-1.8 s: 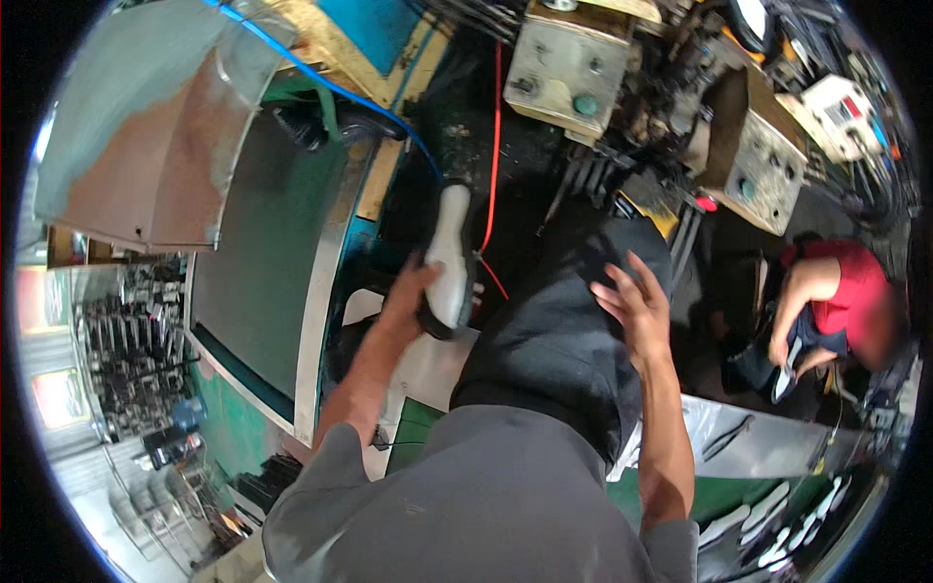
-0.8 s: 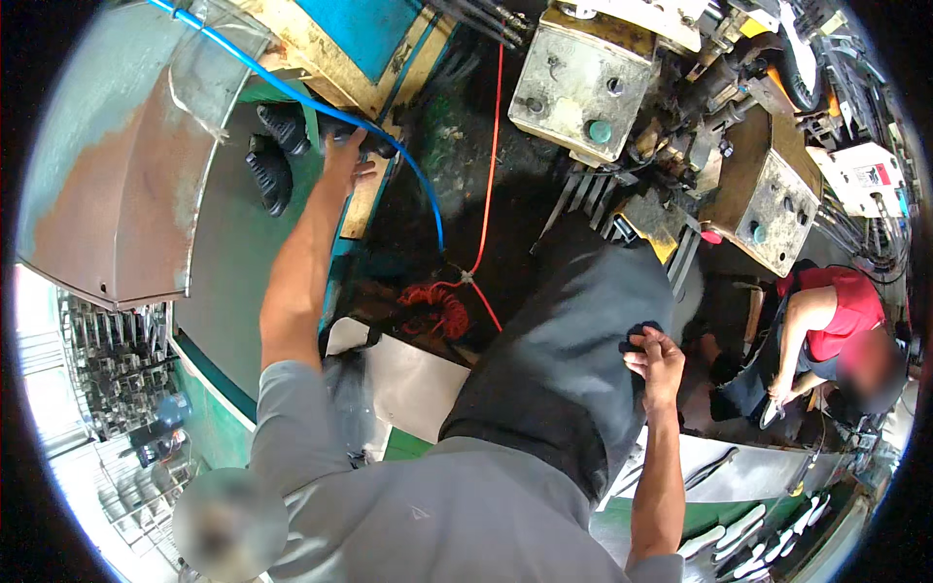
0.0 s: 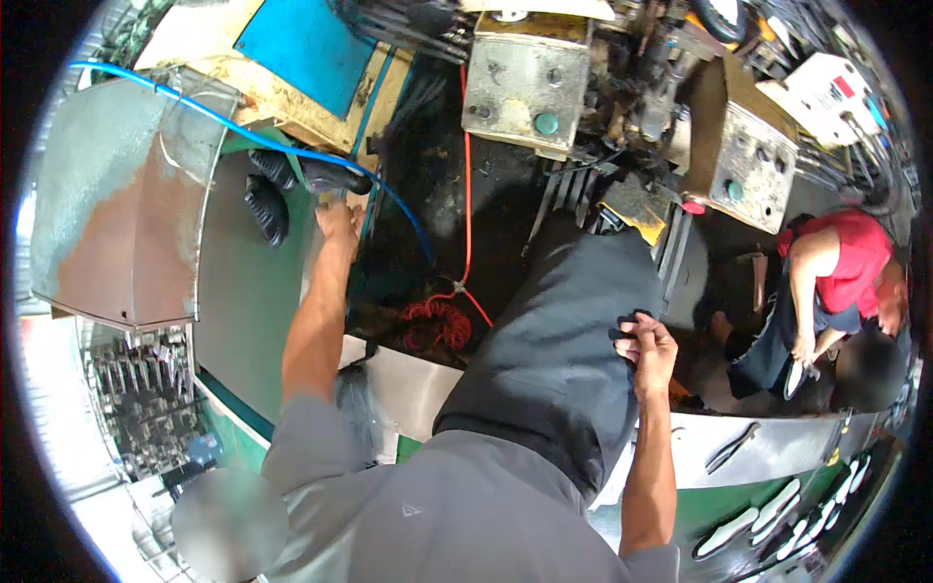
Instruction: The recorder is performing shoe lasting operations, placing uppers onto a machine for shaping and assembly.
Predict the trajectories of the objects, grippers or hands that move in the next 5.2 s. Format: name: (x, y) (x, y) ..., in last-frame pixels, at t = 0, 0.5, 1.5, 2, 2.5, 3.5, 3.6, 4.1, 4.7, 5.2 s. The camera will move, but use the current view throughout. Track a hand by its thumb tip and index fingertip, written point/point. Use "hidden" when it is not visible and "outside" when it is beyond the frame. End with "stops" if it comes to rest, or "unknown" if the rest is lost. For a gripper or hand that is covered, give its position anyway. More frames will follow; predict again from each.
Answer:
black shoe with white insole: (726, 532) (726, 532) (696, 513) (710, 488) (740, 481) (633, 371) (632, 374) (632, 369) (670, 366) (749, 89)
black shoe with white insole: (723, 15) (723, 15) (723, 15) (723, 15) (723, 15) (723, 15) (723, 15) (723, 15) (723, 15) (656, 64)
left hand: (345, 190)/(331, 193) (582, 247)/(589, 241) (576, 263)/(579, 258) (675, 387)/(696, 364) (628, 473)/(691, 424) (635, 317)/(644, 292) (631, 317)/(642, 291) (626, 289)/(632, 281) (624, 205)/(624, 215) (610, 70)/(622, 78)
right hand: (643, 320)/(634, 315) (697, 442)/(706, 435) (677, 515)/(710, 510) (673, 498)/(715, 517) (751, 464)/(773, 473) (579, 429)/(601, 388) (580, 429)/(600, 389) (592, 433)/(600, 392) (622, 430)/(642, 388) (709, 183)/(729, 108)

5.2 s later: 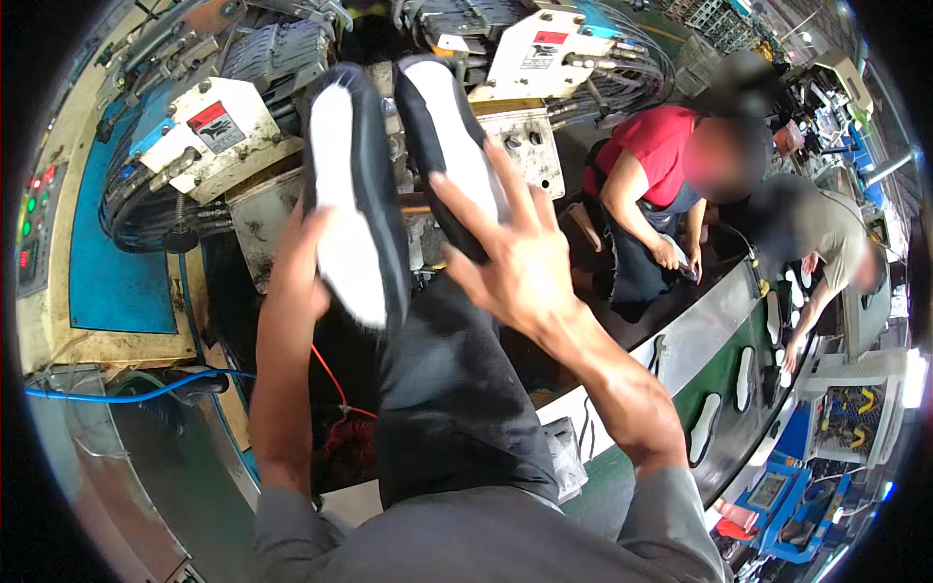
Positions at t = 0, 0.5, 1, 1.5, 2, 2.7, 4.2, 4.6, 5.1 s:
black shoe with white insole: (449, 153) (392, 124) (421, 138) (393, 121) (378, 69) hidden (374, 64) stops
black shoe with white insole: (351, 197) (345, 383) (373, 382) (384, 379) (406, 356) (402, 316) (341, 490) (183, 476) (177, 458)
left hand: (327, 209)/(347, 193) (312, 382)/(344, 364) (356, 385)/(352, 364) (367, 381)/(362, 355) (398, 368)/(388, 348) (389, 336)/(386, 314) (371, 494)/(325, 454) (220, 483)/(201, 469) (216, 465)/(201, 446)
right hand: (457, 257)/(438, 186) (393, 195)/(379, 137) (405, 232)/(408, 213) (387, 200)/(376, 146) (367, 107)/(360, 70) (362, 101)/(365, 65) (414, 369)/(395, 352) (513, 334)/(504, 332) (482, 323)/(479, 315)

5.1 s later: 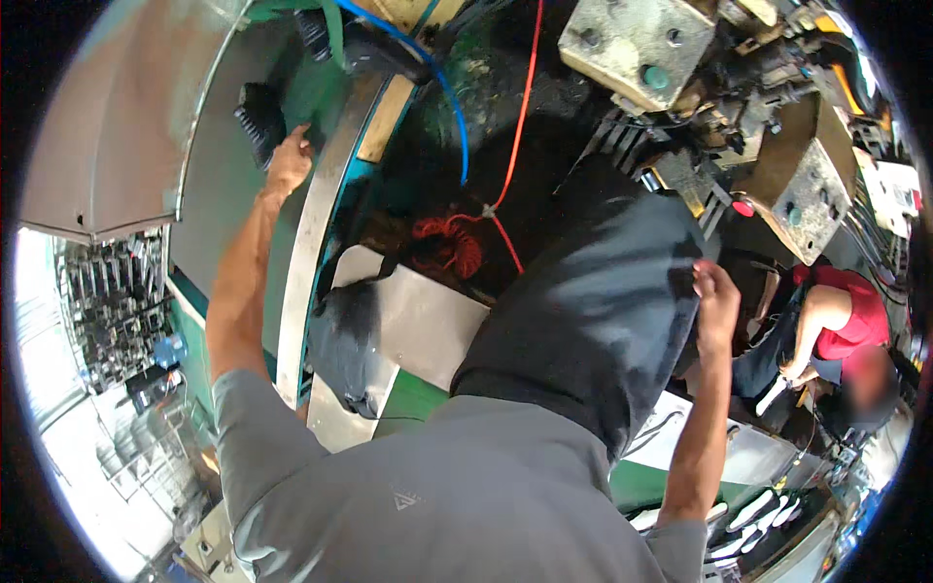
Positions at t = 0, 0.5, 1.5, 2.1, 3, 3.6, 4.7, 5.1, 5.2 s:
black shoe with white insole: (388, 55) (395, 62) (305, 69) (404, 65) (404, 62) stops
black shoe with white insole: hidden hidden hidden hidden (828, 119) (846, 360) (748, 449) (714, 391) (680, 362)
left hand: (309, 146)/(311, 118) (409, 42)/(357, 52) (406, 51)/(348, 51) (405, 53)/(363, 52) (821, 78)/(812, 97) (834, 341)/(849, 207) (686, 391)/(702, 389) (655, 366)/(681, 290) (620, 339)/(639, 267)
right hand: (704, 277)/(703, 267) (692, 281)/(694, 271) (689, 269)/(691, 260) (696, 281)/(698, 272) (680, 275)/(684, 269) (737, 337)/(814, 313) (760, 391)/(795, 334) (729, 328)/(744, 281) (702, 303)/(716, 261)

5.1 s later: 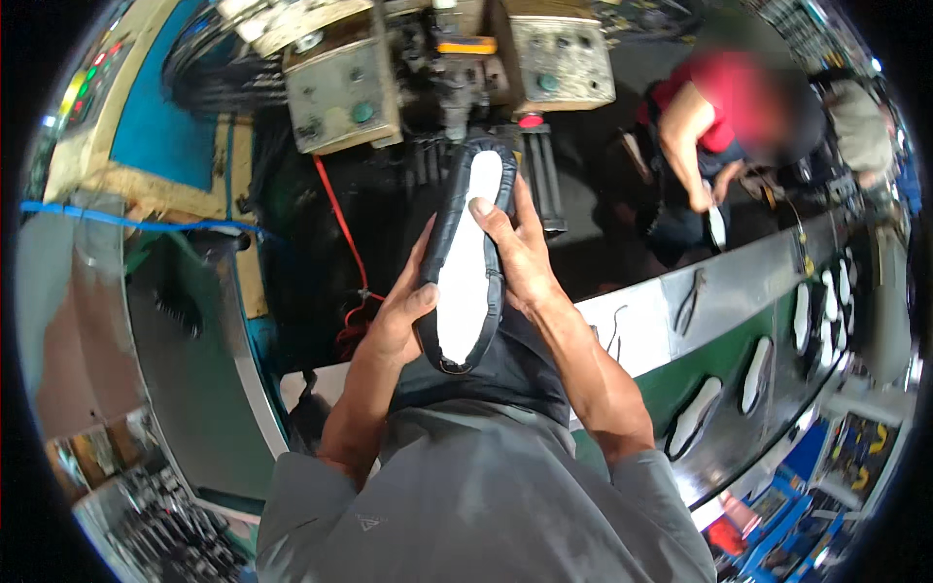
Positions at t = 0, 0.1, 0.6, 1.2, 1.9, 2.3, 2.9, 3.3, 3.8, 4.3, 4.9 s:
black shoe with white insole: (222, 240) (222, 240) (222, 240) (222, 240) (227, 232) (215, 232) (221, 270) (344, 232) (535, 204) (534, 283) (549, 301)
black shoe with white insole: (466, 255) (433, 264) (194, 298) (186, 280) stops
left hand: (436, 284)/(442, 222) (408, 291)/(411, 238) (230, 319)/(203, 311) (228, 238)/(218, 254) (243, 223)/(217, 248) (242, 219)/(214, 253) (258, 286)/(244, 275) (378, 307)/(363, 256) (410, 234)/(445, 176) (514, 269)/(516, 194) (518, 205)/(549, 215)
right hand: (468, 208)/(496, 167) (447, 215)/(468, 178) (555, 235)/(550, 235) (550, 224)/(548, 230) (559, 228)/(557, 233) (558, 226)/(556, 232) (543, 225)/(538, 231) (452, 249)/(452, 222) (518, 269)/(569, 203) (508, 341)/(548, 274) (553, 218)/(517, 210)

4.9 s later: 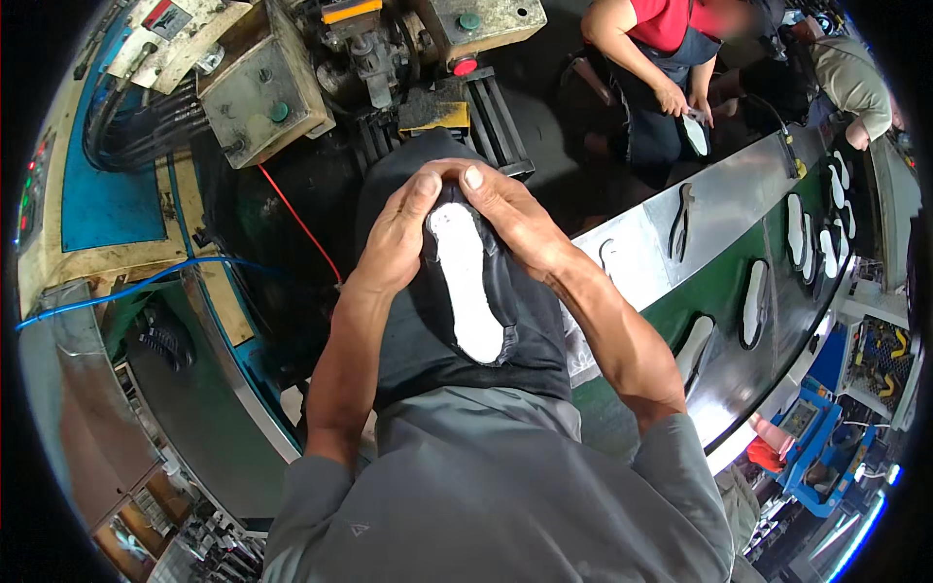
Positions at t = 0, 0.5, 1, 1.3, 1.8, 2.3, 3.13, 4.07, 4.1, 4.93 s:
black shoe with white insole: (466, 277) (473, 284) (481, 293) (477, 283) (492, 285) (471, 266) (190, 385) (179, 358) stops
black shoe with white insole: (692, 351) (692, 351) (692, 351) (692, 351) (692, 351) (692, 351) hidden (668, 367) (669, 368) (592, 194)
left hand: (423, 169)/(469, 169) (434, 193)/(470, 172) (453, 210)/(471, 175) (457, 188)/(481, 169) (470, 199)/(465, 159) (472, 311)/(445, 241) (237, 386)/(220, 377) (397, 239)/(421, 220) (398, 238)/(422, 220) (549, 187)/(540, 159)
right hand: (463, 173)/(429, 173) (456, 198)/(449, 179) (458, 194)/(446, 184) (488, 177)/(455, 169) (475, 219)/(471, 171) (483, 163)/(471, 147) (550, 175)/(544, 169) (649, 394)/(680, 397) (650, 393)/(682, 395) (578, 198)/(579, 181)

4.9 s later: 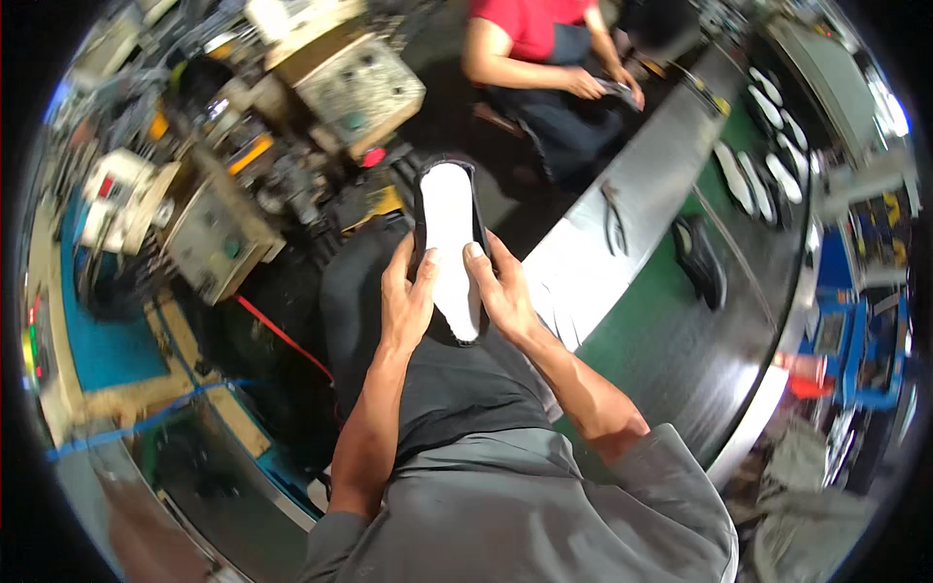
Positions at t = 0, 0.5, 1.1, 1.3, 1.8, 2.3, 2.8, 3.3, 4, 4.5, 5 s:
black shoe with white insole: (449, 251) (403, 329) (388, 340) (389, 337) (392, 339) (393, 339) (383, 341) (390, 345) (407, 341) (422, 329) (417, 322)
left hand: (438, 251)/(430, 228) (370, 298)/(350, 269) (336, 283)/(342, 269) (352, 284)/(349, 260) (355, 287)/(347, 267) (344, 289)/(348, 262) (347, 301)/(346, 272) (352, 298)/(349, 271) (377, 284)/(377, 258) (386, 283)/(388, 264) (410, 340)/(402, 313)
right hand: (472, 248)/(479, 229) (435, 319)/(439, 302) (375, 312)/(389, 258) (364, 309)/(374, 253) (370, 308)/(374, 258) (395, 329)/(403, 278) (378, 340)/(381, 259) (366, 331)/(367, 265) (390, 305)/(380, 255) (408, 282)/(396, 252) (429, 341)/(446, 294)

